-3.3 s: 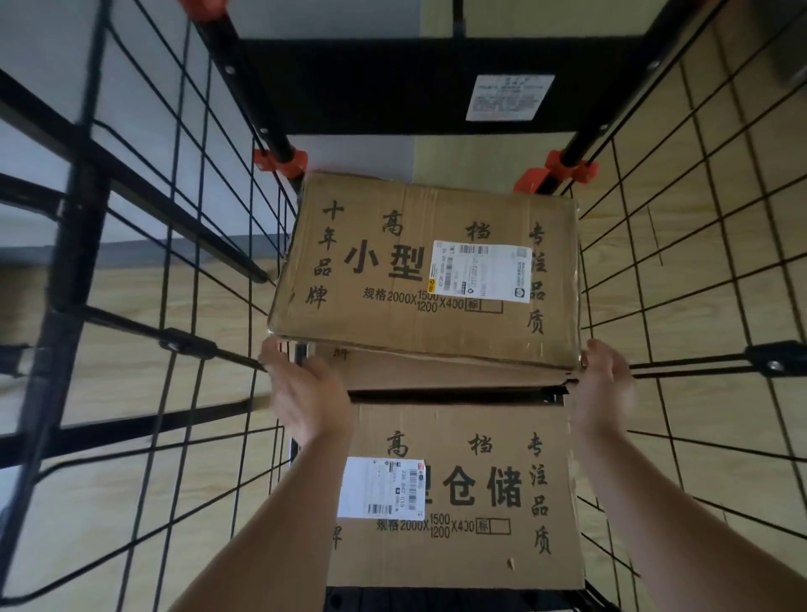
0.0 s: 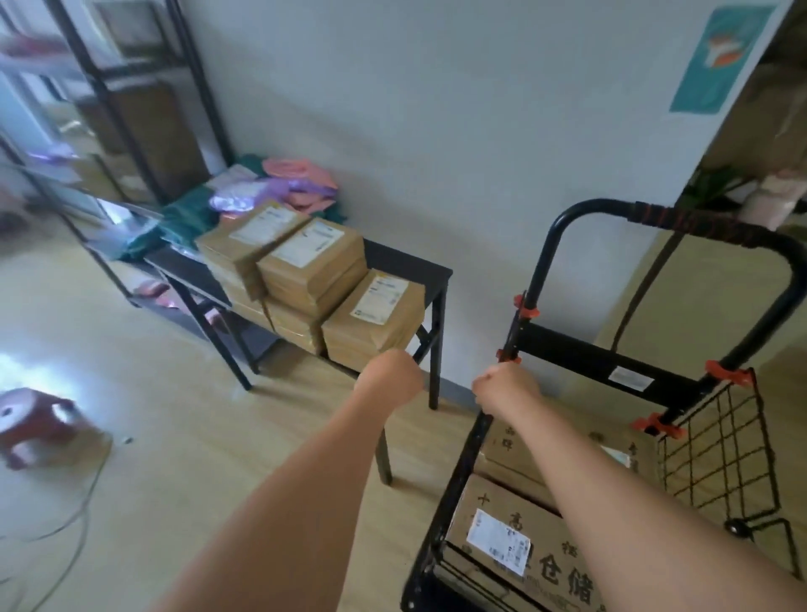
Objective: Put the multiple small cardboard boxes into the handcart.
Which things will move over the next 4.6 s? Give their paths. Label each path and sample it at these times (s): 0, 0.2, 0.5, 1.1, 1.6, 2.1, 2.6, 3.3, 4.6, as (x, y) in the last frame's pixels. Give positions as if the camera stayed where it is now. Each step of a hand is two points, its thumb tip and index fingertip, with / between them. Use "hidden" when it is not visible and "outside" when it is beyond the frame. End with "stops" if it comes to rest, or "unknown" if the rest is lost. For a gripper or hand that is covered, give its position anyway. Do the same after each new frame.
small labeled cardboard box: (250, 242) (250, 242) (250, 242) (250, 242) (250, 242) (252, 236) (255, 240) (217, 175) (545, 506)
left hand: (410, 367)/(409, 373) (342, 346)/(347, 353) (253, 314)/(268, 321) (234, 225)/(248, 223) (232, 211)/(246, 211) (252, 218)/(251, 217) (257, 225)/(259, 237) (221, 150)/(232, 163) (547, 426)/(543, 422)
right hand: (479, 381)/(478, 389) (413, 359)/(403, 370) (321, 325)/(312, 333) (277, 227)/(271, 230) (271, 215)/(270, 217) (268, 231)/(297, 210) (262, 235)/(294, 218) (253, 168)/(284, 167) (622, 570)/(594, 564)

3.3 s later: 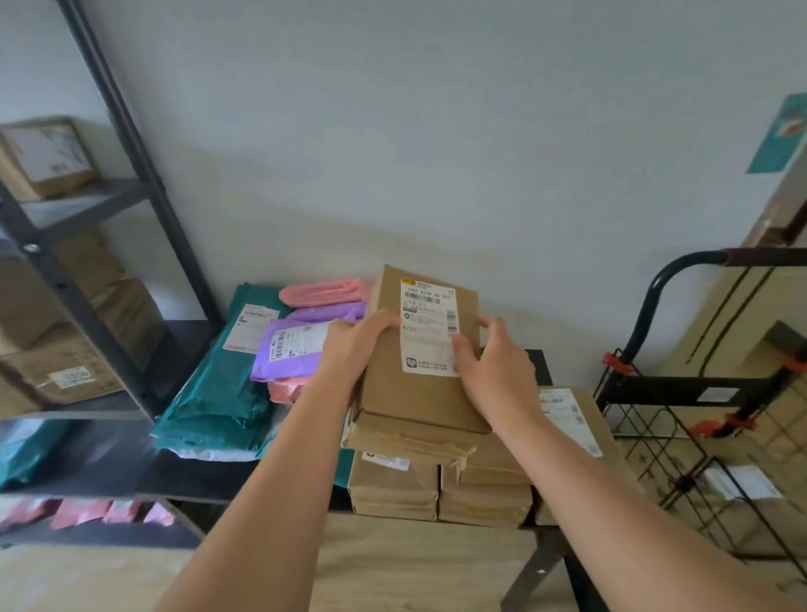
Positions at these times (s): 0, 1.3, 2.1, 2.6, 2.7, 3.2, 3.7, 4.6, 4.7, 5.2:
small labeled cardboard box: (422, 357) outside outside outside outside outside outside outside outside outside
left hand: (402, 317)/(389, 325) outside outside outside outside outside outside/(795, 594) outside outside outside
right hand: (455, 329)/(478, 313) outside outside outside outside outside outside outside outside outside

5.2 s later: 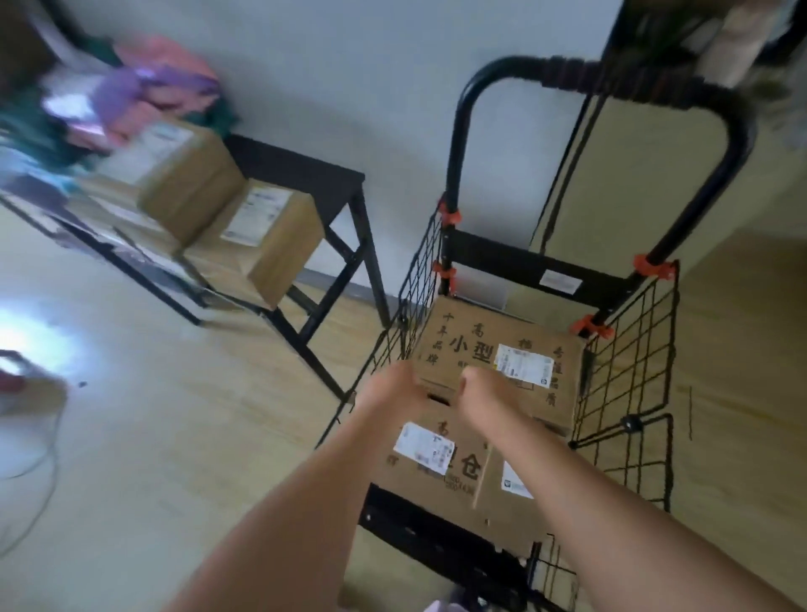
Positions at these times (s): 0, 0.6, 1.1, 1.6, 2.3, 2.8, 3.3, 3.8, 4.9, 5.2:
small labeled cardboard box: (256, 240) (256, 240) (256, 240) (256, 240) (272, 241) (275, 249) (238, 272) (237, 329) (477, 418) (470, 405)
left hand: (415, 385)/(419, 391) (142, 389)/(164, 381) outside/(26, 361) (98, 277)/(117, 276) (229, 239)/(232, 218) (232, 250)/(218, 227) (184, 264)/(196, 268) (187, 312)/(226, 318) (439, 430)/(434, 386) (441, 415)/(437, 378)
right hand: (475, 396)/(463, 398) (213, 372)/(222, 377) (59, 345)/(69, 346) (131, 268)/(133, 277) (263, 241)/(298, 257) (256, 249)/(289, 275) (194, 277)/(248, 304) (127, 361)/(276, 373) (516, 483)/(530, 444) (491, 436)/(499, 428)

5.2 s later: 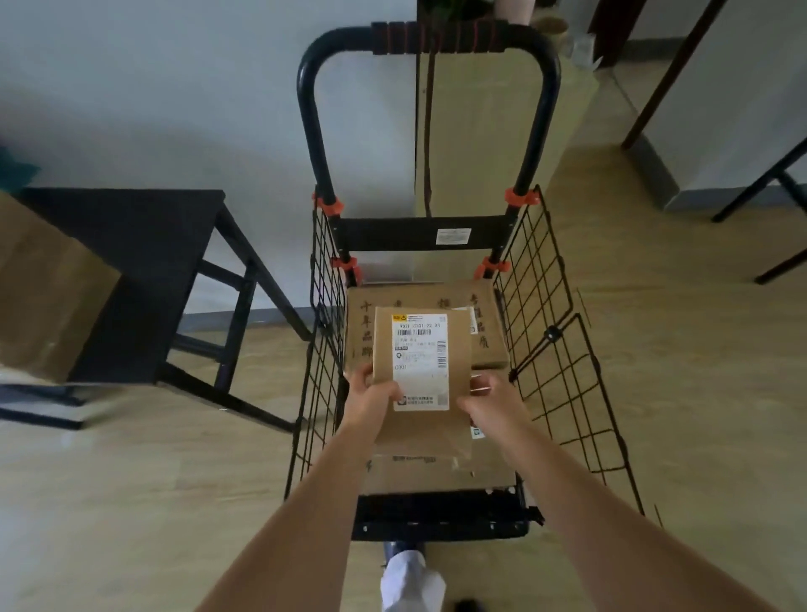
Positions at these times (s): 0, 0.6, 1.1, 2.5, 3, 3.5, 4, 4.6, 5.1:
small labeled cardboard box: (422, 379) (415, 416) (420, 427) (420, 419) (410, 413) stops
left hand: (400, 400)/(381, 367) (393, 420)/(377, 410) (402, 427)/(387, 420) (397, 424)/(387, 413) (303, 422)/(316, 418) (90, 599)/(112, 564) outside outside outside
right hand: (452, 397)/(456, 387) (434, 412)/(430, 424) (446, 421)/(448, 433) (442, 404)/(439, 410) (370, 380)/(366, 393) (182, 507)/(187, 518) outside outside outside

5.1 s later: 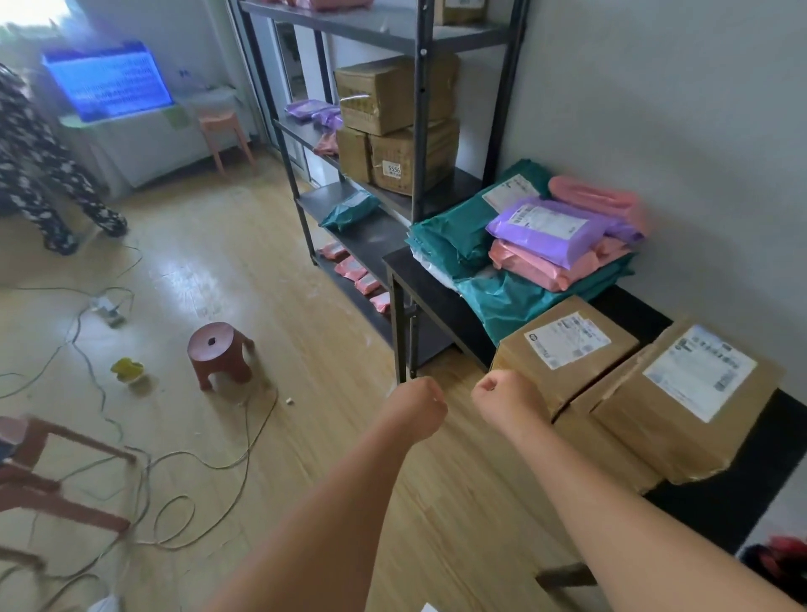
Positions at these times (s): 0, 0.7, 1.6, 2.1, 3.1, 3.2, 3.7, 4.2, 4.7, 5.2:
small labeled cardboard box: (564, 353) (564, 353) (559, 344) (560, 344) (473, 390) (474, 405) (534, 592) outside outside outside
left hand: (433, 402)/(442, 406) (496, 305)/(504, 307) (542, 323)/(539, 325) (548, 322)/(533, 318) (477, 360)/(468, 363) (481, 372)/(478, 366) (554, 532)/(557, 502) outside outside outside
right hand: (482, 387)/(476, 393) (524, 310)/(517, 315) (579, 344)/(596, 349) (587, 338)/(630, 349) (530, 375)/(558, 404) (536, 395)/(558, 427) outside outside unknown

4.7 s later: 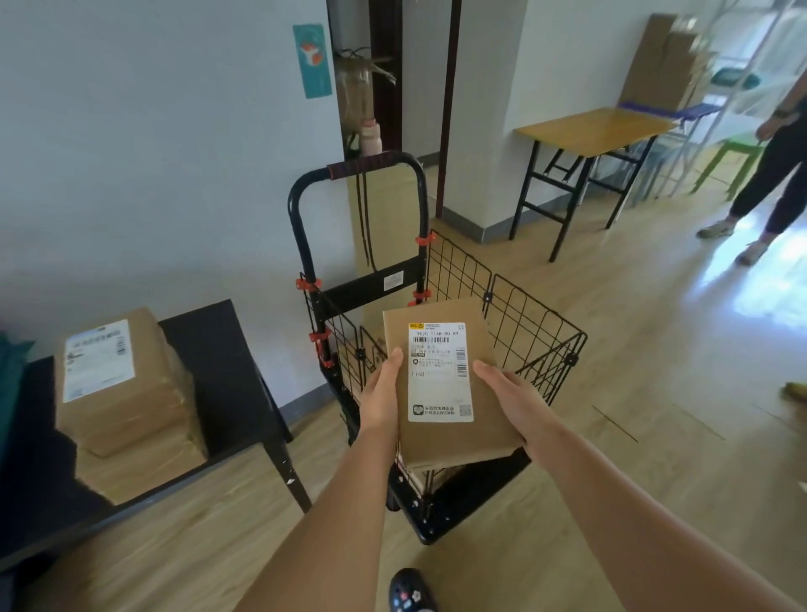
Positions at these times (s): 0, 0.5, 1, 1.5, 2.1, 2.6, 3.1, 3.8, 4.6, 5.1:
small labeled cardboard box: (448, 381) (455, 309) (437, 337) (421, 389) (414, 392) (419, 393) (421, 393) (419, 401) (416, 415) (415, 410)
left hand: (400, 354)/(410, 365) (419, 289)/(422, 300) (417, 325)/(403, 335) (404, 382)/(394, 391) (405, 396)/(381, 396) (409, 396)/(388, 400) (410, 394)/(392, 401) (409, 402)/(391, 410) (416, 417)/(391, 426) (426, 402)/(384, 413)
right hand: (474, 364)/(472, 378) (475, 292)/(473, 308) (457, 326)/(450, 332) (438, 380)/(433, 386) (429, 385)/(427, 388) (434, 386)/(431, 389) (440, 386)/(432, 389) (441, 395)/(435, 395) (439, 384)/(437, 387) (478, 373)/(492, 350)

